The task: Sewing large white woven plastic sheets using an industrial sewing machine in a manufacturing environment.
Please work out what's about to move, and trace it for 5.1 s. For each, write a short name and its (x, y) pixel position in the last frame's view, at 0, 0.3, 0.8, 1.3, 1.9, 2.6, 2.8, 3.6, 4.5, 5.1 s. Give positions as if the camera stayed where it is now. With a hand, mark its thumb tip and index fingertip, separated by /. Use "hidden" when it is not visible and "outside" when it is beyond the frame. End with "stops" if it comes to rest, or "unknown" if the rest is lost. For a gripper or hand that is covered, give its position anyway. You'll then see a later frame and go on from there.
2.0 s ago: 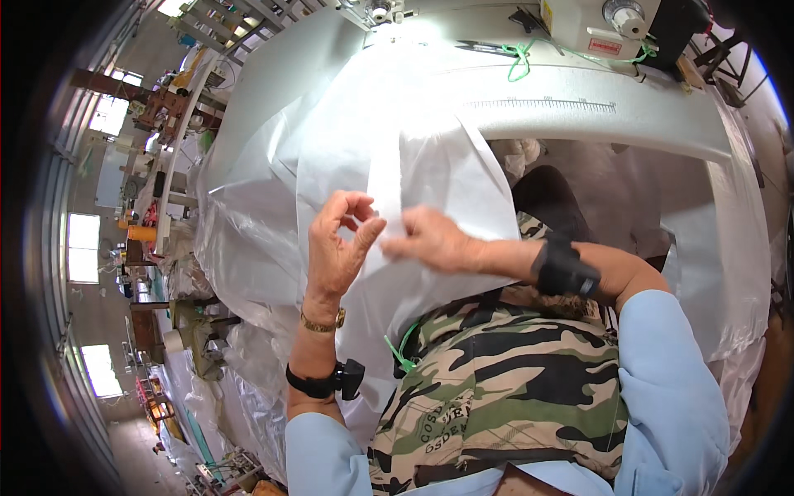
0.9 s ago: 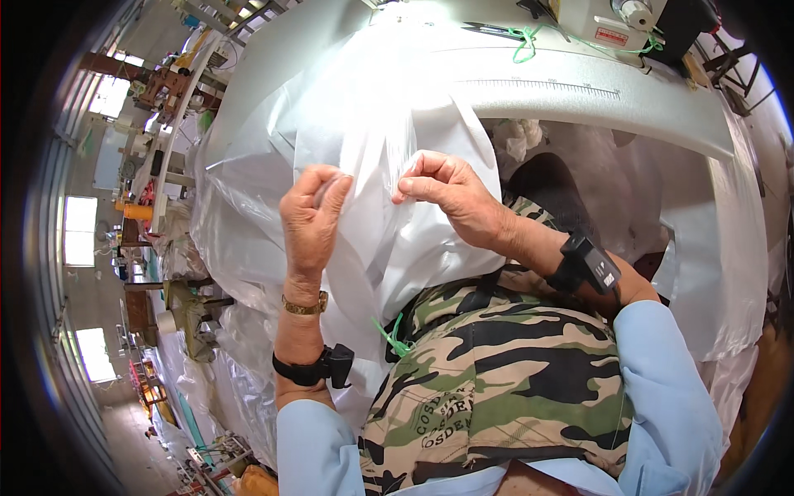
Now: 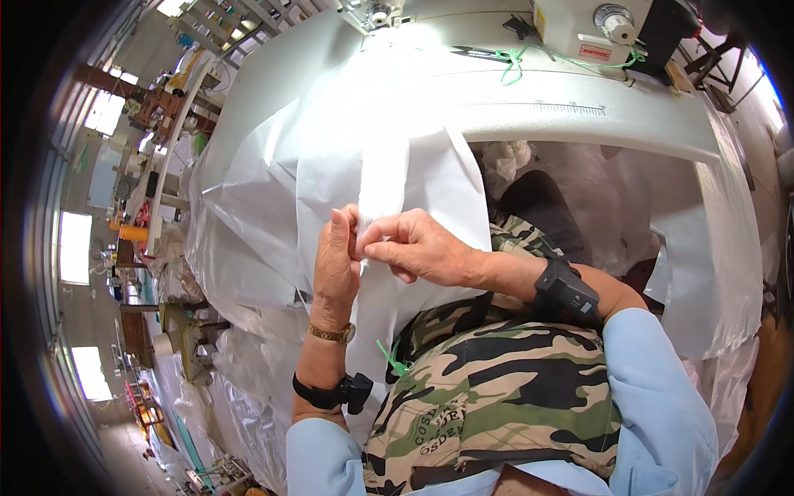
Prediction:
large white woven plastic sheet with clear liner: (370, 186) (368, 175) (369, 180) (355, 181) (354, 189) (343, 191) (346, 189) (341, 175) (335, 170) (333, 177)
left hand: (355, 209)/(371, 218) (353, 198)/(353, 217) (359, 198)/(357, 204) (365, 199)/(367, 206) (340, 190)/(347, 192) (344, 190)/(360, 199) (338, 187)/(347, 205) (335, 157)/(317, 172) (319, 179)/(320, 184) (277, 143)/(279, 142)
right hand: (368, 251)/(359, 261) (397, 254)/(376, 232) (480, 194)/(484, 180) (371, 156)/(381, 168) (419, 136)/(396, 145) (374, 195)/(344, 215) (371, 211)/(341, 223) (313, 218)/(300, 215) (354, 155)/(335, 162) (362, 81)/(345, 96)

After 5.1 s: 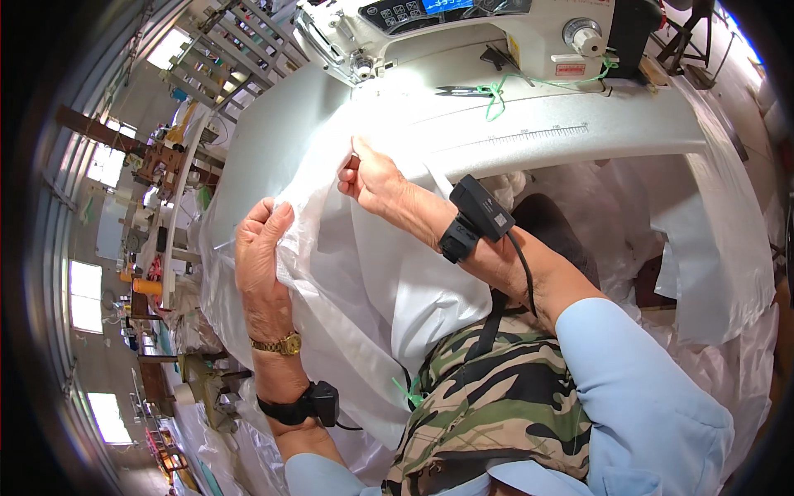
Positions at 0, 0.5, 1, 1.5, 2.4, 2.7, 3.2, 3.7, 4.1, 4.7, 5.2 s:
large white woven plastic sheet with clear liner: (341, 229) (340, 226) (348, 220) (345, 226) (336, 241) (328, 233) (310, 238) (326, 264) (317, 260) (322, 239) (335, 224)
left hand: (285, 203)/(287, 203) (305, 208)/(305, 217) (351, 250)/(343, 261) (382, 259)/(374, 269) (391, 263)/(391, 271) (319, 247)/(316, 253) (359, 281)/(361, 280) (375, 280)/(375, 269) (375, 261)/(367, 255) (363, 266)/(358, 252) (400, 263)/(400, 253)
right hand: (356, 133)/(342, 150) (355, 151)/(339, 161) (396, 185)/(392, 177) (408, 268)/(403, 259) (404, 329)/(406, 319) (370, 230)/(372, 214) (371, 300)/(372, 293) (378, 210)/(376, 205) (380, 214)/(376, 206) (378, 189)/(377, 176) (374, 156)/(375, 133)

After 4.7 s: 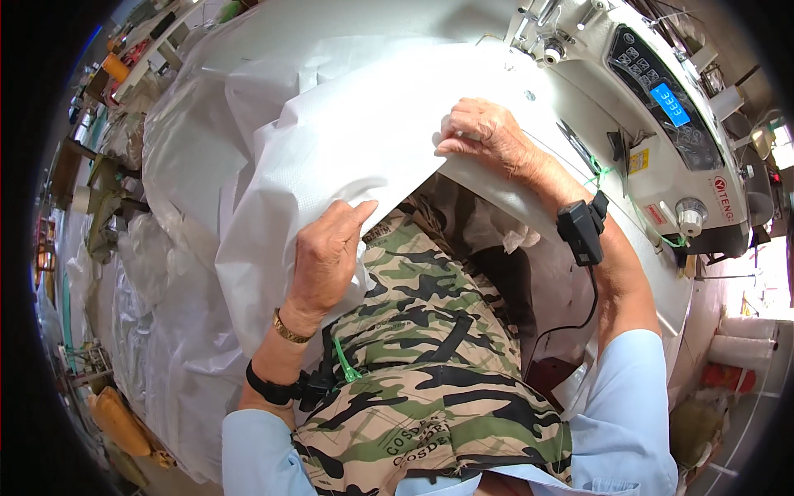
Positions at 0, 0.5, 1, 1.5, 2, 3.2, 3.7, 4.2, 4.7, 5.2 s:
large white woven plastic sheet with clear liner: (341, 155) (368, 151) (386, 131) (374, 107) (371, 115) (356, 156) (380, 176) (384, 172) (364, 194) (346, 226)
left hand: (366, 221)/(374, 203) (410, 248)/(417, 239) (429, 234)/(422, 232) (466, 133)/(452, 136) (486, 101)/(483, 88) (355, 88)/(361, 68) (377, 160)/(372, 95) (347, 240)/(369, 209) (299, 140)/(298, 122) (310, 139)/(279, 126)
right hand: (438, 153)/(447, 139) (457, 117)/(476, 98) (468, 121)/(489, 101) (474, 121)/(488, 96) (499, 107)/(499, 87) (370, 245)/(384, 267) (487, 281)/(496, 295) (491, 158)/(485, 141) (433, 113)/(419, 113) (415, 161)/(415, 127)

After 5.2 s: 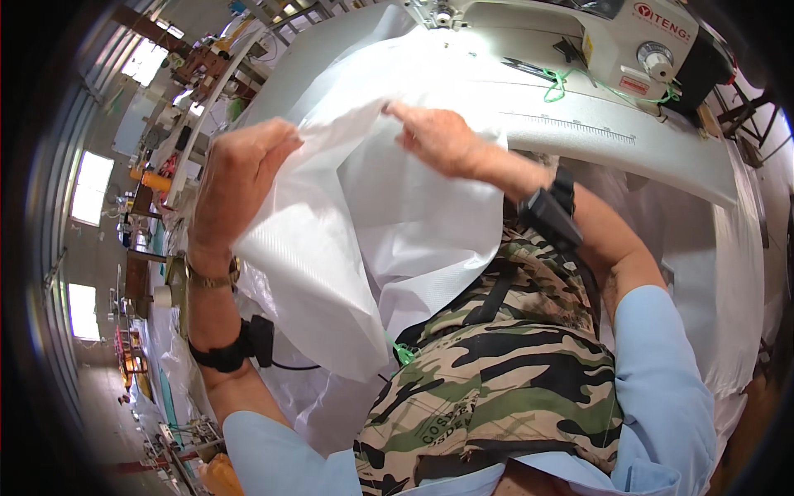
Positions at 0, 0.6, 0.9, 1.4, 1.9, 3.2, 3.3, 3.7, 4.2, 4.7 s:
large white woven plastic sheet with clear liner: (360, 198) (355, 202) (371, 190) (377, 199) (373, 202) (365, 167) (363, 162) (370, 154) (344, 121) (344, 170)
left hand: (299, 141)/(282, 142) (307, 146)/(291, 145) (363, 225)/(352, 217) (411, 240)/(402, 241) (417, 234)/(411, 237) (420, 210)/(421, 217) (416, 213)/(420, 216) (396, 213)/(398, 219) (360, 172)/(357, 168) (404, 229)/(404, 226)
right hand: (402, 143)/(392, 121) (415, 155)/(426, 158) (421, 264)/(442, 266) (451, 211)/(458, 209) (433, 238)/(436, 239) (429, 248)/(443, 243) (417, 259)/(432, 252) (401, 274)/(407, 259) (311, 222)/(310, 215) (426, 174)/(426, 165)

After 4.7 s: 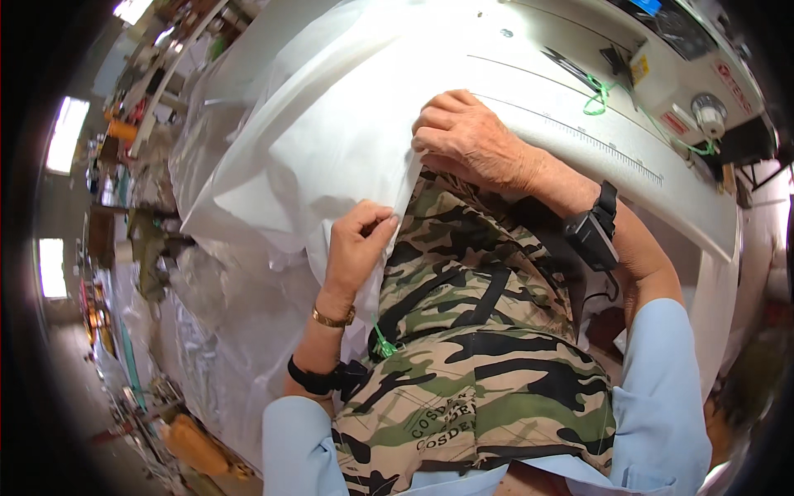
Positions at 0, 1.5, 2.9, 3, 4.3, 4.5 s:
large white woven plastic sheet with clear liner: (329, 143) (343, 143) (348, 107) (345, 104) (358, 103) (446, 156)
left hand: (391, 221)/(392, 217) (395, 212)/(398, 196) (465, 62)/(454, 65) (466, 56)/(454, 59) (351, 41)/(352, 42) (332, 38)/(343, 43)
right hand: (428, 162)/(430, 153) (449, 83)/(460, 59) (470, 73)/(471, 46) (471, 73)/(471, 48) (367, 215)/(376, 225) (574, 231)/(544, 224)

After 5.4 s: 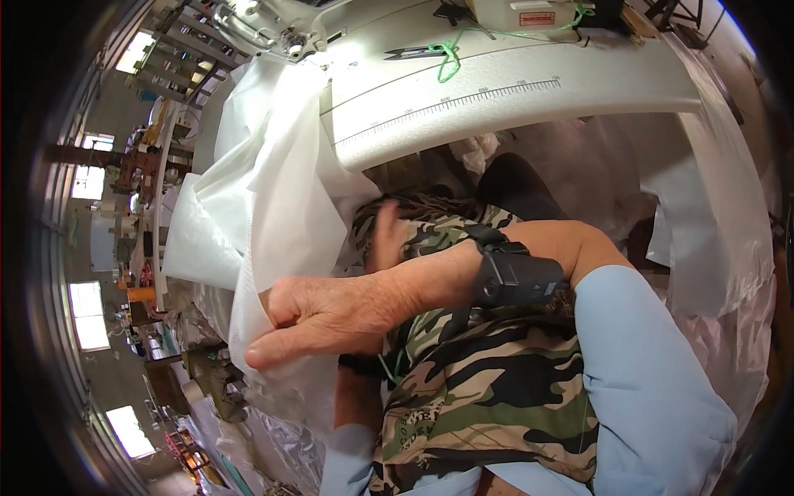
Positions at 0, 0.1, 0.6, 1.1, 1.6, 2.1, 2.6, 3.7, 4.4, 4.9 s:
large white woven plastic sheet with clear liner: (273, 205) (272, 199) (231, 217) (269, 228) (278, 236) (300, 222) (296, 206) (295, 206) (299, 238) (305, 238)
left hand: (408, 221)/(395, 195) (374, 230)/(358, 208) (363, 302)/(347, 271) (398, 343)/(397, 311) (357, 228)/(347, 177) (263, 235)/(244, 219) (360, 270)/(330, 230) (188, 184)/(186, 187) (354, 264)/(353, 263) (347, 258)/(337, 255)
right hand: (250, 372)/(297, 364) (251, 361)/(300, 350) (372, 323)/(374, 331) (400, 308)/(407, 307) (429, 276)/(448, 276) (452, 211)/(469, 203) (346, 201)/(357, 203) (320, 263)/(326, 271) (375, 320)/(387, 327) (408, 303)/(384, 286)

